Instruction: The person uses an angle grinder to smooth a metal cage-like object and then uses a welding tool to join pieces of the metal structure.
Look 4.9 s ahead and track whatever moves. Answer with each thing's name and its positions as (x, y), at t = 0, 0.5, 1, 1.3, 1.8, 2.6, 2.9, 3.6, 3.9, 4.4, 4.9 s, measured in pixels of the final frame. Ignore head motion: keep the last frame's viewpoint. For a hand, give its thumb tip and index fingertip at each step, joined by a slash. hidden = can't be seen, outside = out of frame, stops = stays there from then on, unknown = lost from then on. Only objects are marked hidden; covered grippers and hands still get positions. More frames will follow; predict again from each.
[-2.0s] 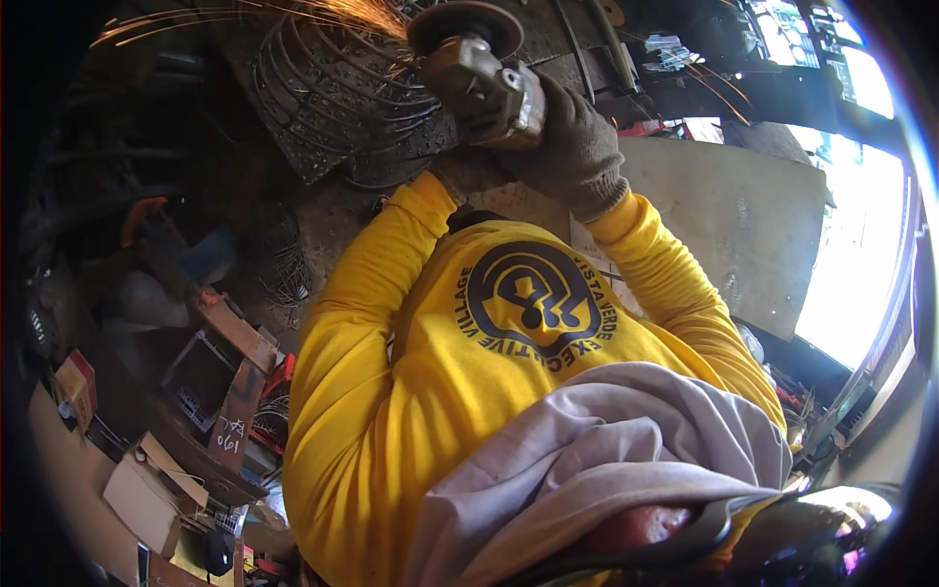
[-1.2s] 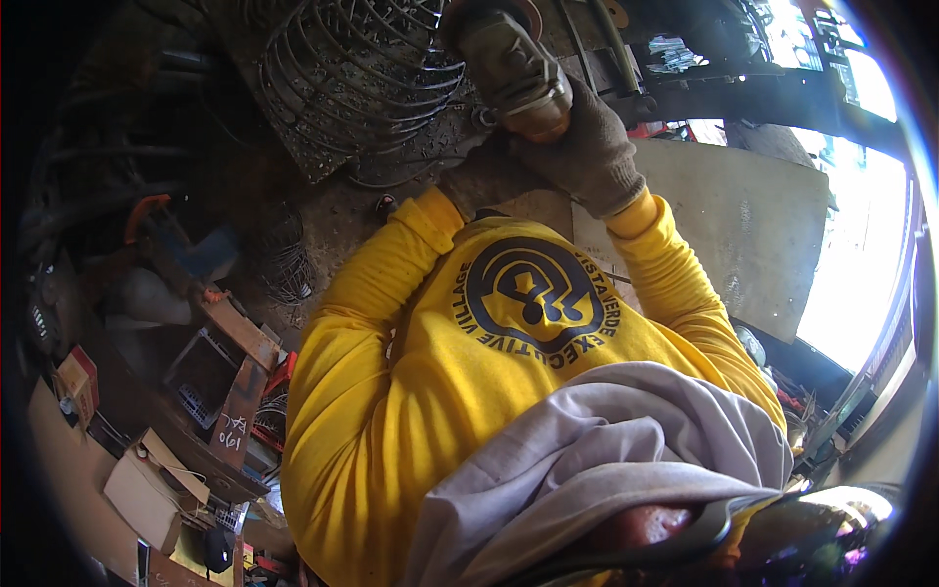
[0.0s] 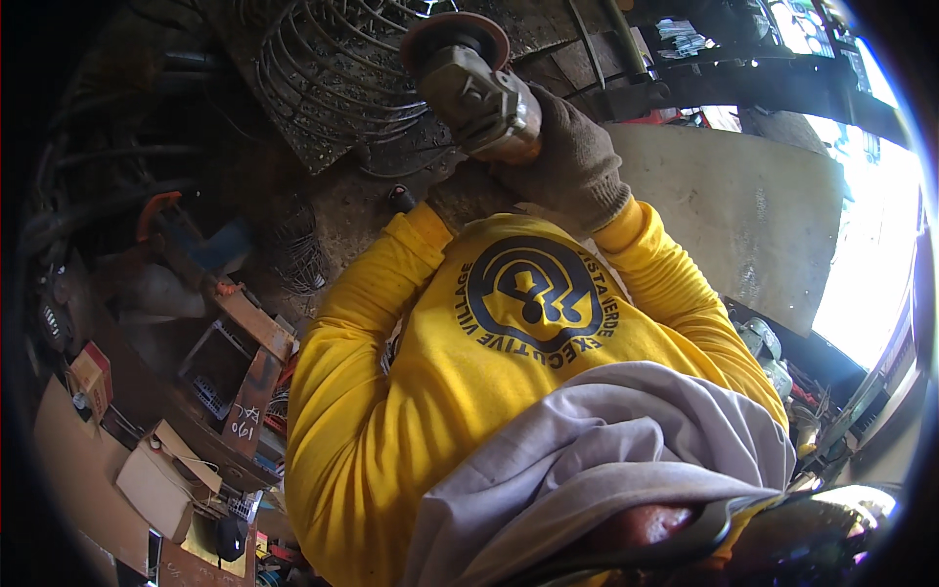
orange angle grinder: (496, 120) (524, 120) (522, 120) (539, 110) (549, 111) (552, 114) (527, 129) (503, 156) (492, 171) stops
left hand: (530, 184)/(536, 141) (549, 189)/(549, 145) (595, 217)/(592, 167) (607, 243)/(615, 198) (611, 218)/(618, 182) (602, 241)/(625, 209) (585, 252)/(609, 228) (543, 246)/(531, 196) (533, 274)/(539, 210) (511, 286)/(536, 260) (523, 285)/(539, 239)
right hand: (496, 163)/(517, 91) (514, 159)/(538, 88) (538, 182)/(528, 121) (560, 158)/(526, 117) (567, 154)/(528, 116) (581, 162)/(557, 138) (535, 183)/(514, 141) (499, 211)/(505, 141) (493, 226)/(494, 154) (497, 223)/(484, 161) (499, 224)/(488, 161)

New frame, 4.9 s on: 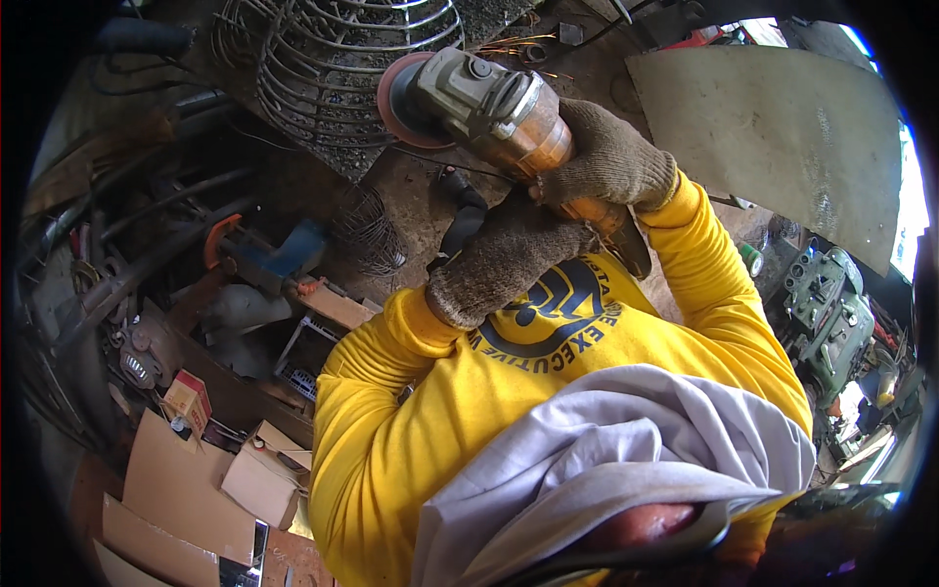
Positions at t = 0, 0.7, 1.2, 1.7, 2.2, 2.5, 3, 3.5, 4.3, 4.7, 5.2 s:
orange angle grinder: (528, 135) (524, 154) (521, 157) (550, 142) (526, 116) (511, 107) (538, 134) (550, 134) (582, 88) (590, 62) (582, 84)
left hand: (582, 255)/(591, 204) (582, 252)/(576, 190) (571, 256)/(572, 203) (592, 236)/(588, 166) (570, 180)/(571, 138) (566, 151)/(570, 120) (590, 184)/(582, 141) (619, 218)/(606, 176) (676, 191)/(656, 120) (707, 164)/(673, 81) (686, 170)/(657, 99)
right hand: (545, 196)/(521, 129) (534, 217)/(521, 140) (530, 219)/(512, 144) (534, 201)/(549, 124) (524, 181)/(529, 96) (519, 168)/(525, 88) (536, 190)/(539, 107) (564, 189)/(540, 126) (598, 78)/(552, 64) (609, 53)/(561, 45) (608, 87)/(555, 61)

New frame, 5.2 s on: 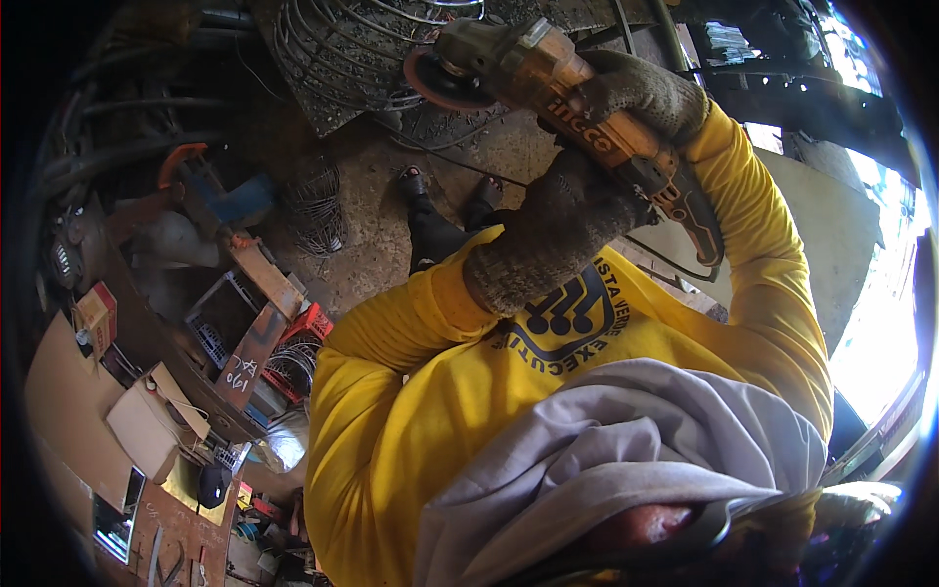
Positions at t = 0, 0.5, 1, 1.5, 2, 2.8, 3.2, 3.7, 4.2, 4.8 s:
orange angle grinder: (569, 110) (486, 127) (489, 139) (518, 150) (531, 147) (503, 154) (498, 146) (423, 166) (403, 157) (408, 158)
left hand: (644, 212)/(636, 143) (559, 230)/(573, 206) (536, 241)/(550, 187) (550, 257)/(560, 205) (554, 248)/(556, 206) (557, 252)/(547, 195) (540, 245)/(533, 181) (444, 258)/(448, 210) (403, 266)/(411, 223) (428, 262)/(436, 219)
right hand: (593, 123)/(552, 86) (504, 181)/(496, 114) (482, 197)/(508, 132) (511, 204)/(530, 141) (527, 199)/(529, 140) (513, 204)/(520, 140) (509, 194)/(523, 124) (427, 213)/(446, 146) (411, 206)/(426, 142) (428, 201)/(440, 137)

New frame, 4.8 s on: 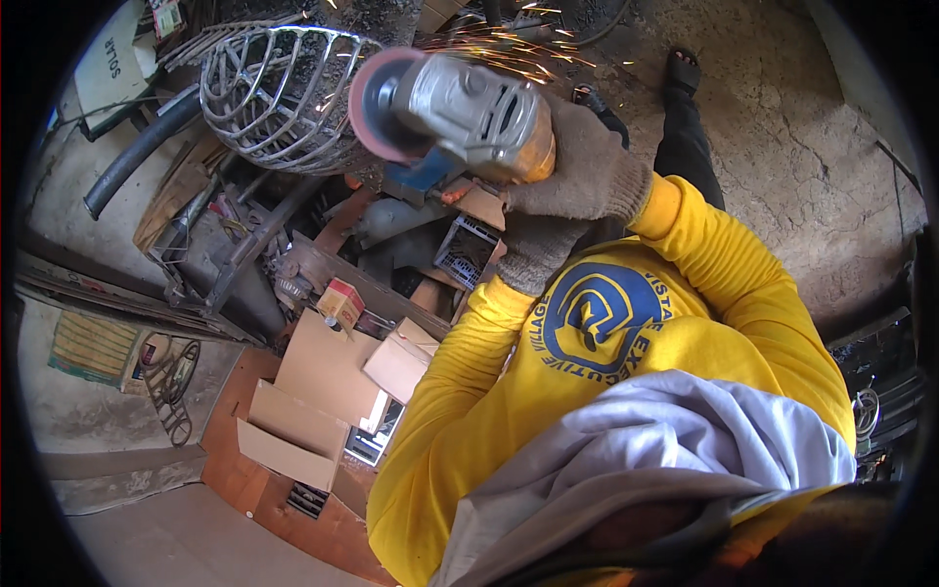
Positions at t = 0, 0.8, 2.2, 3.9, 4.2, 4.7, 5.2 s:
orange angle grinder: (496, 129) (498, 123) (525, 119) (510, 131) (502, 75) (509, 96) (511, 78)
left hand: (594, 211)/(581, 163) (649, 222)/(633, 159) (646, 215)/(622, 148) (624, 231)/(615, 178) (682, 195)/(685, 138) (706, 208)/(709, 153) (671, 202)/(679, 157)
right hand: (508, 202)/(498, 104) (524, 192)/(520, 83) (554, 189)/(532, 77) (540, 201)/(537, 96) (551, 156)/(522, 43) (563, 166)/(525, 69) (558, 158)/(535, 59)

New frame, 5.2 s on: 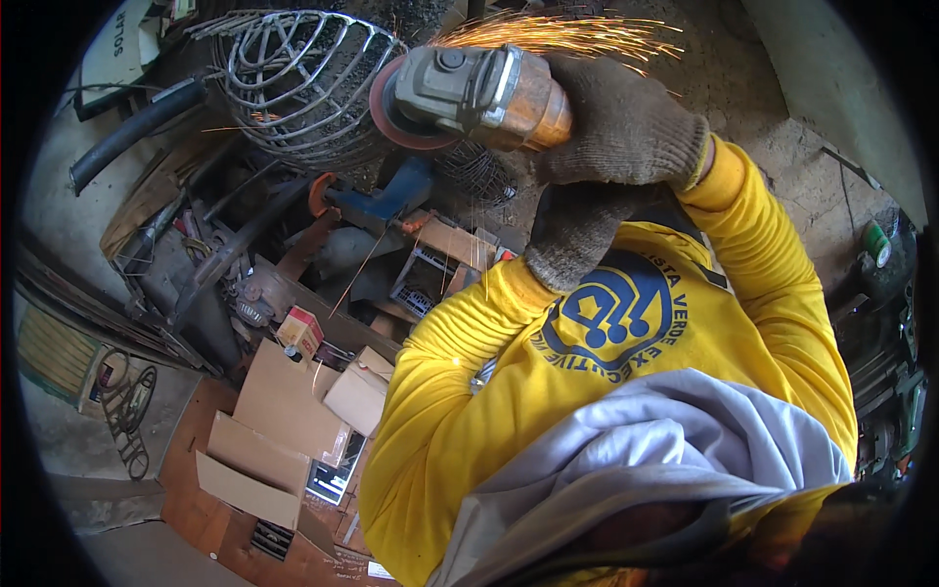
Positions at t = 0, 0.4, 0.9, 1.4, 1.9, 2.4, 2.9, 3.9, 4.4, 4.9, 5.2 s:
orange angle grinder: (502, 100) (503, 140) (494, 135) (483, 149) (490, 138) (493, 139) (513, 151) (545, 122) (554, 49) (251, 102) (275, 58)
left hand: (635, 216)/(642, 176) (581, 238)/(588, 192) (544, 233)/(547, 184) (544, 231)/(542, 181) (556, 231)/(557, 181) (562, 235)/(565, 187) (562, 239)/(552, 185) (571, 230)/(566, 176) (591, 156)/(570, 115) (533, 44)/(507, 32) (504, 6)/(466, 10)
right hand: (546, 169)/(529, 83) (518, 209)/(516, 120) (491, 199)/(494, 120) (489, 207)/(493, 128) (498, 206)/(500, 116) (504, 203)/(508, 117) (521, 205)/(530, 130) (527, 187)/(544, 111) (511, 66)/outside outside outside

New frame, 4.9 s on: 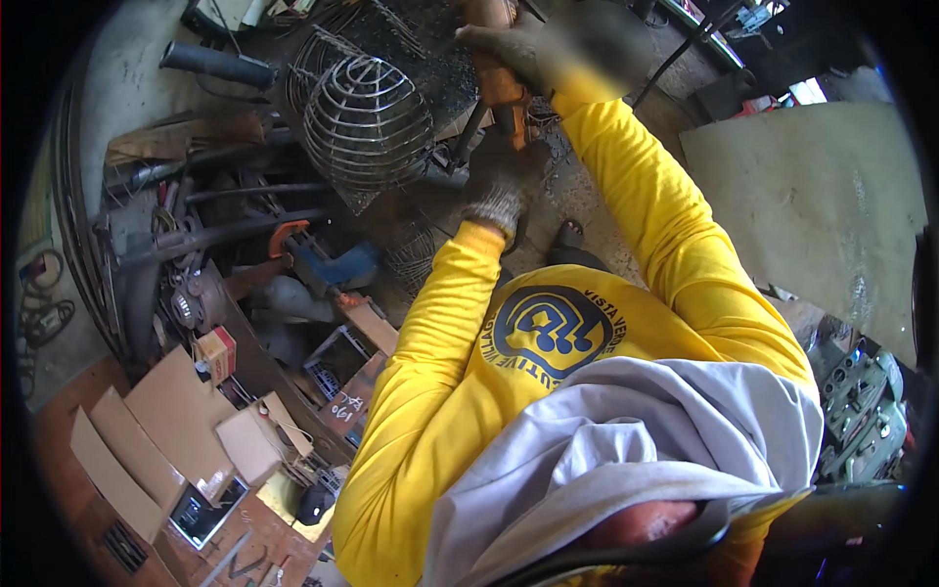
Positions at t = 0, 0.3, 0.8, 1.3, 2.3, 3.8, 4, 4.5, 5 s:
orange angle grinder: (496, 59) (500, 48) (495, 77) (528, 74) stops
curved metal rod cage: (367, 120) (367, 120) (367, 120) (376, 125) (300, 122) (370, 177) (368, 184) (374, 189) (371, 205)
left hand: (549, 142)/(532, 130) (540, 110)/(511, 105) (501, 126)/(473, 122) (328, 152)/(331, 156) (347, 140)/(317, 108) (226, 187)/(273, 190) (216, 200)/(270, 195) (237, 214)/(268, 200) (255, 214)/(268, 213)
right hand: (480, 24)/(503, 23) (475, 4)/(500, 24) (467, 20)/(496, 29) (412, 64)/(435, 62) (427, 93)/(377, 93) (496, 179)/(446, 159) (514, 181)/(443, 170) (514, 155)/(455, 157) (559, 86)/(574, 67)

